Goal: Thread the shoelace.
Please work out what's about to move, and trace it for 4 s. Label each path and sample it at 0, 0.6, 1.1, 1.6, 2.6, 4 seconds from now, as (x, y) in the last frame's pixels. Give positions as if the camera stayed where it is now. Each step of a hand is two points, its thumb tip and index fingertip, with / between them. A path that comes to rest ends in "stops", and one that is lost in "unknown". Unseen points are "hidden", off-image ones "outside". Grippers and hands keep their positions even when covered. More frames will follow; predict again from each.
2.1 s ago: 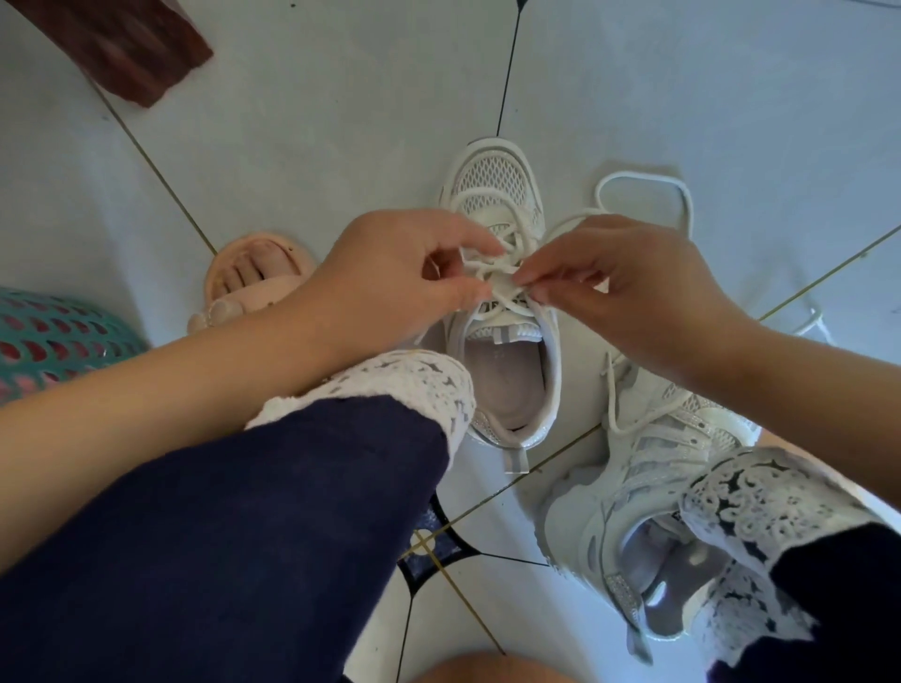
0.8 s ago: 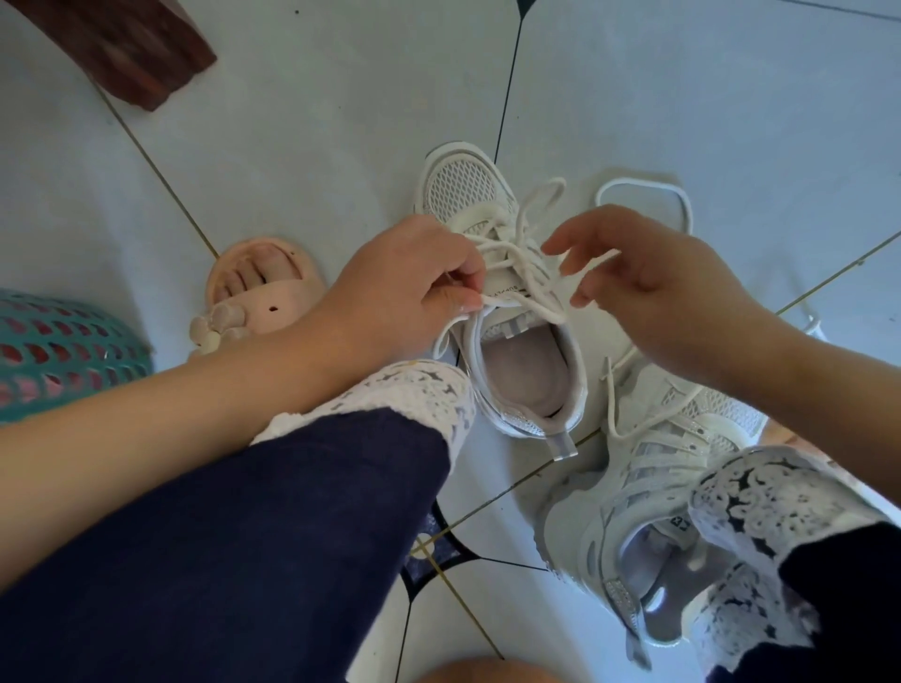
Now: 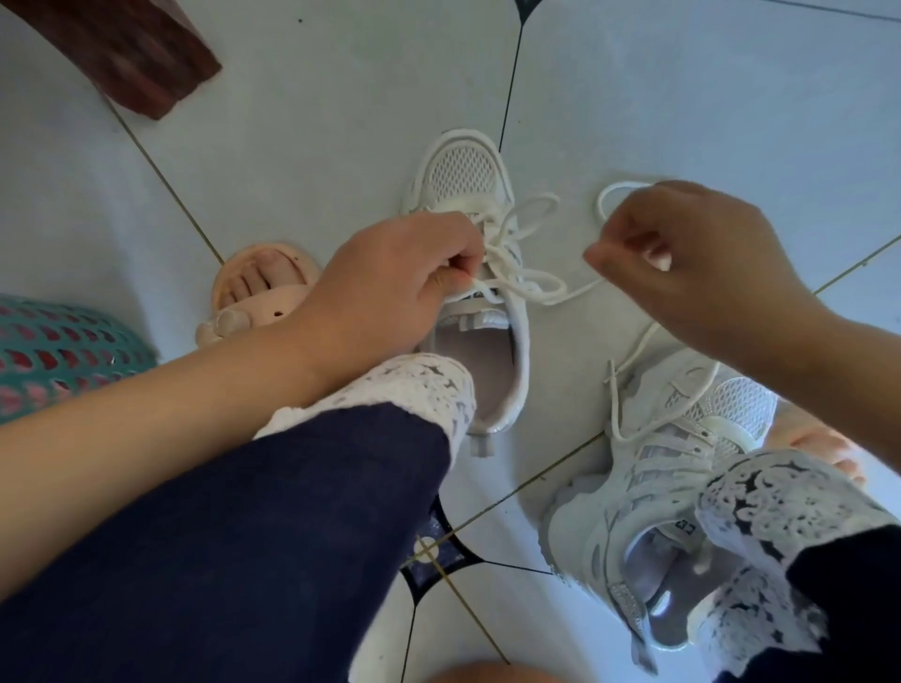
white mesh sneaker: (476, 289) (500, 312) (504, 303) (507, 300) (517, 330) (520, 320)
white shoelace: (518, 268) (503, 272) (510, 267) (514, 279) (518, 309) (518, 300)
left hand: (458, 272)/(461, 272) (482, 279)/(473, 256) (480, 268)/(473, 258) (483, 301)/(456, 317) (509, 325)/(515, 282) (513, 313)/(504, 278)
right hand: (579, 248)/(596, 252) (530, 280)/(541, 239) (531, 312)/(545, 270) (554, 294)/(570, 259) (515, 341)/(526, 339) (507, 340)/(507, 362)

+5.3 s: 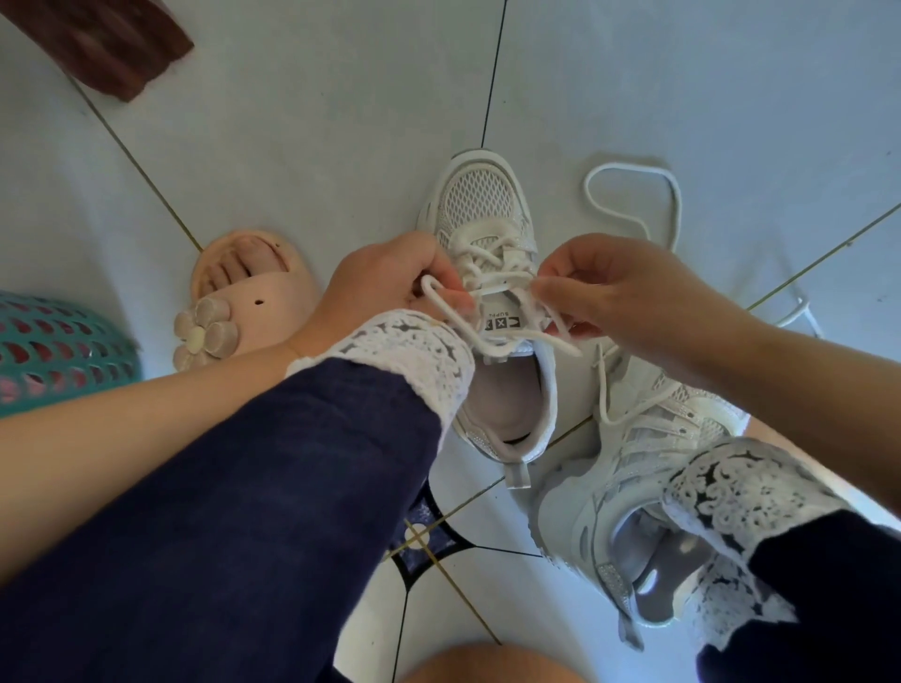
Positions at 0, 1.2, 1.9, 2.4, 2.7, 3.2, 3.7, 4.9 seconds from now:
white mesh sneaker: (496, 307) (489, 303) (494, 304) (500, 304) (506, 303) (508, 293) (501, 261) (496, 251)
white shoelace: (496, 296) (502, 289) (503, 282) (509, 283) (513, 281) (517, 272) (506, 242) (502, 237)
left hand: (476, 300)/(460, 293) (455, 319)/(448, 317) (467, 318)/(463, 330) (484, 332)/(462, 343) (473, 319)/(467, 334) (510, 321)/(484, 264) (480, 281)/(473, 229) (472, 261)/(480, 222)
right hand: (536, 279)/(537, 291) (572, 299)/(573, 311) (562, 290)/(572, 311) (560, 300)/(571, 317) (559, 293)/(581, 313) (533, 311)/(559, 287) (535, 275)/(547, 242) (551, 256)/(531, 226)

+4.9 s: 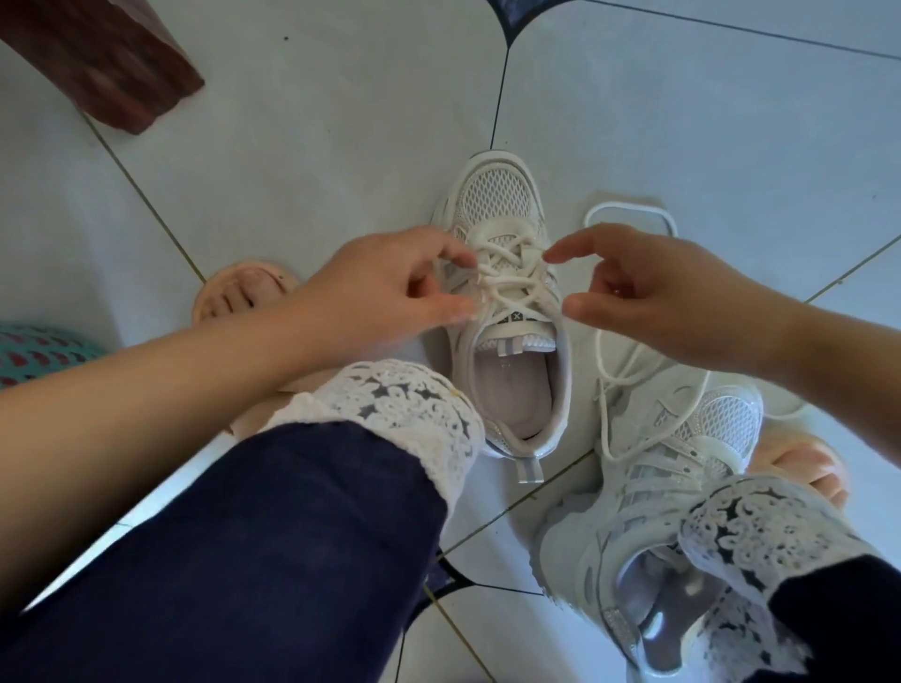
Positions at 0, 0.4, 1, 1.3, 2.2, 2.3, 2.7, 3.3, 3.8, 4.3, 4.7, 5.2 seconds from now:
white shoelace: (507, 279) (506, 281) (525, 247) (522, 241) (522, 271) (525, 268) (529, 266) (524, 260) (517, 257) (511, 275) (513, 275) (502, 274)
left hand: (477, 302)/(485, 263) (438, 253)/(431, 248) (551, 230)/(540, 216) (521, 237)/(532, 231) (505, 263)/(524, 232) (507, 253)/(534, 235) (522, 234)/(528, 214) (478, 240)/(496, 262) (502, 243)/(506, 251) (441, 253)/(444, 275) (454, 306)/(450, 284) (451, 219)/(417, 261)
right hand: (556, 299)/(536, 267) (640, 251)/(629, 243) (557, 205)/(499, 142) (520, 224)/(504, 135) (538, 287)/(547, 272) (536, 264)/(524, 240) (521, 254)/(514, 256) (644, 218)/(624, 202) (592, 251)/(551, 224) (595, 252)/(595, 256) (601, 254)/(590, 265) (547, 221)/(533, 178)

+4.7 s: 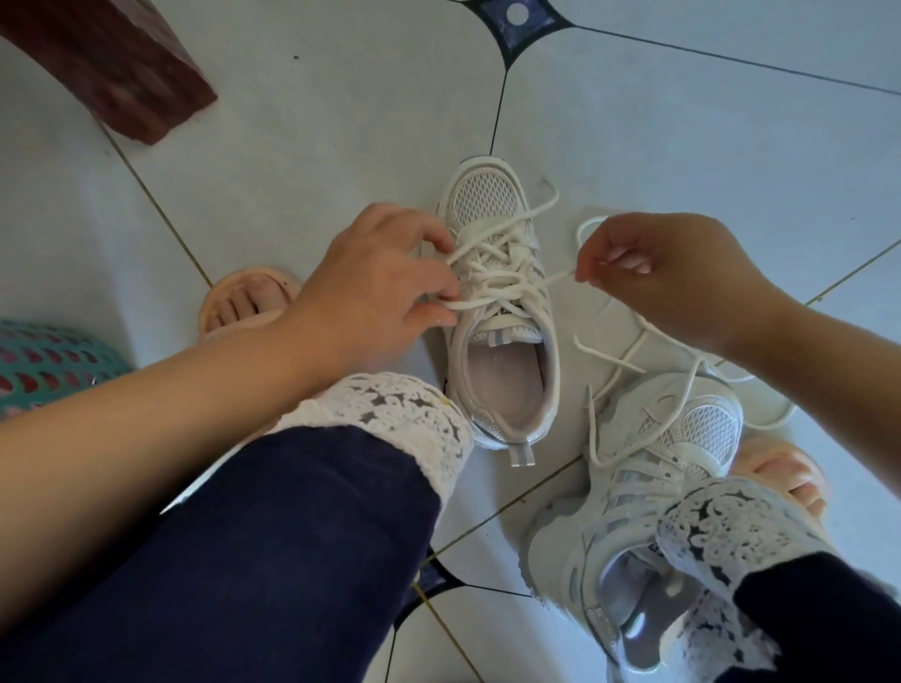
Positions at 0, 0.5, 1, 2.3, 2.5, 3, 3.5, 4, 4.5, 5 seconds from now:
white mesh sneaker: (497, 307) (497, 307) (497, 307) (497, 307) (497, 307) (497, 307) (489, 290) (486, 269) (496, 274) (477, 284)
white shoelace: (504, 286) (493, 285) (498, 259) (496, 267) (496, 269) (499, 269) (510, 247) stops
white shoelace: (666, 335) (666, 335) (666, 335) (666, 335) (666, 335) (666, 335) (666, 335) (651, 254) (792, 335) hidden
left hand: (448, 314)/(446, 293) (446, 234)/(413, 272) (484, 245)/(510, 218) (398, 275)/(414, 285) (414, 275)/(424, 291) (410, 262)/(414, 262) (484, 306)/(527, 243) (465, 315)/(503, 255) (513, 263)/(559, 186) unknown
right hand: (587, 268)/(576, 278) (538, 236)/(524, 196) (488, 260)/(498, 257) (588, 256)/(601, 254) (585, 255)/(596, 251) (590, 262)/(600, 261) (522, 343)/(546, 302) (615, 305)/(627, 276) (715, 289)/(697, 262) unknown

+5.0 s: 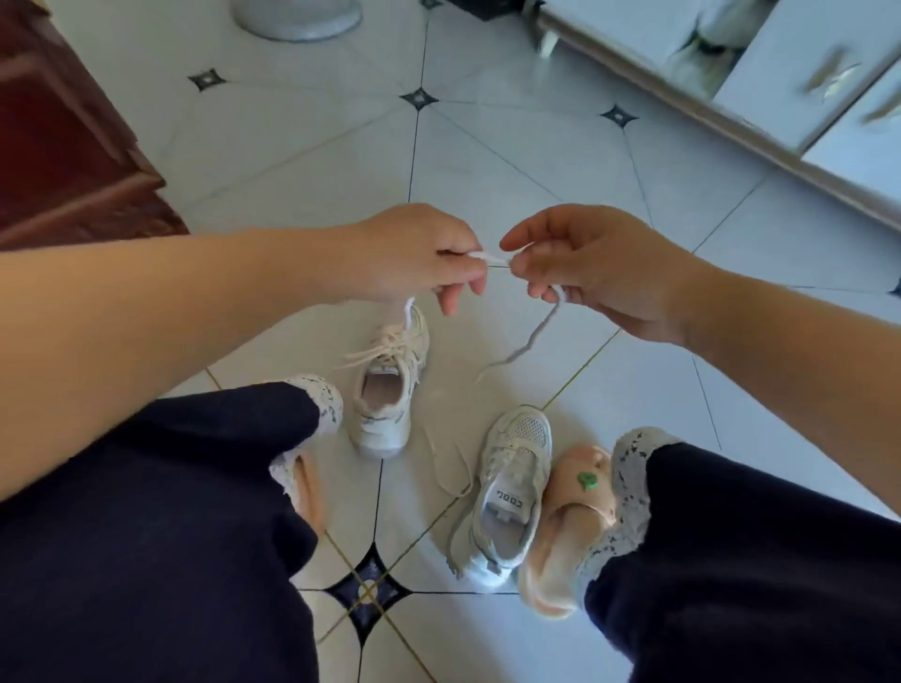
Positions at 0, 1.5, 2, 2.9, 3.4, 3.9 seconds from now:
white shoelace: (528, 296) (660, 403) (678, 397) (621, 423) (618, 433) (615, 433)
left hand: (482, 265)/(484, 291) (530, 291)/(530, 310) (578, 337)/(579, 354) (553, 443)/(552, 439) (530, 465)/(543, 453) (530, 466)/(541, 452)
right hand: (514, 276)/(500, 258) (728, 371)/(719, 360) (679, 377)/(666, 386) (552, 451)/(557, 453) (555, 458)/(556, 459) (553, 458)/(547, 455)

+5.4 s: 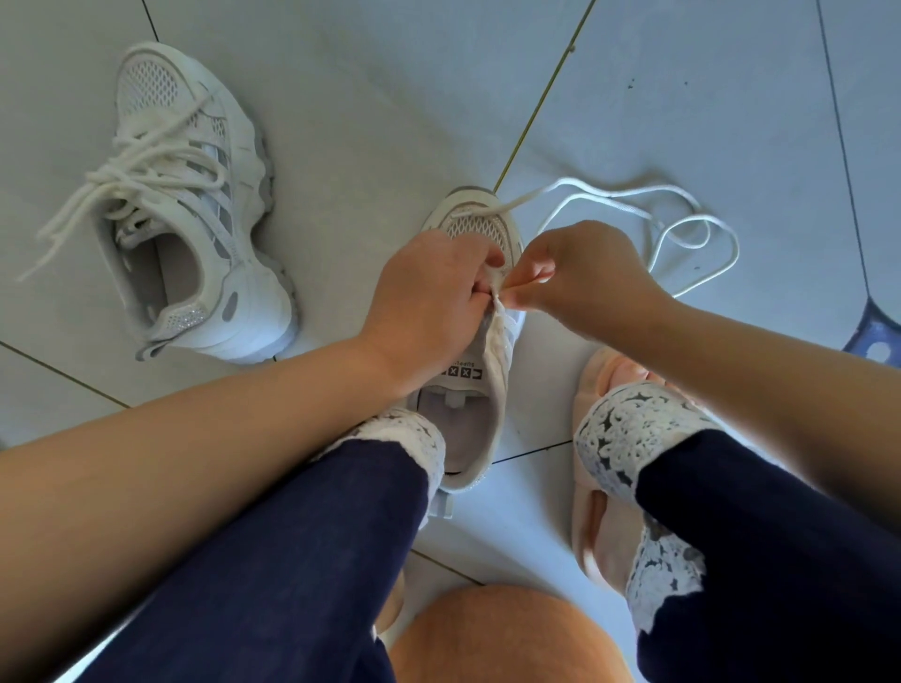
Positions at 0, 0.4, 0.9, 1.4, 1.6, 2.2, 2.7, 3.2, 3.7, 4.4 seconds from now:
white shoelace: (626, 218) (626, 213) (617, 205) (613, 213) (605, 213) (600, 203) (591, 203) (590, 199) (474, 265) (565, 207)
left hand: (484, 280)/(494, 252) (481, 285)/(489, 263) (475, 286)/(471, 261) (421, 256)/(393, 231) (478, 231)/(447, 195) (475, 261)/(476, 247) (484, 258)/(481, 267) (490, 292)/(484, 249) (262, 130)/(271, 146) (496, 270)/(498, 226)
right hand: (493, 293)/(502, 294) (482, 321)/(493, 261) (474, 302)/(472, 270) (503, 306)/(485, 273) (477, 311)/(461, 266) (500, 312)/(504, 263) (500, 304)/(519, 254) (497, 306)/(496, 254) stops

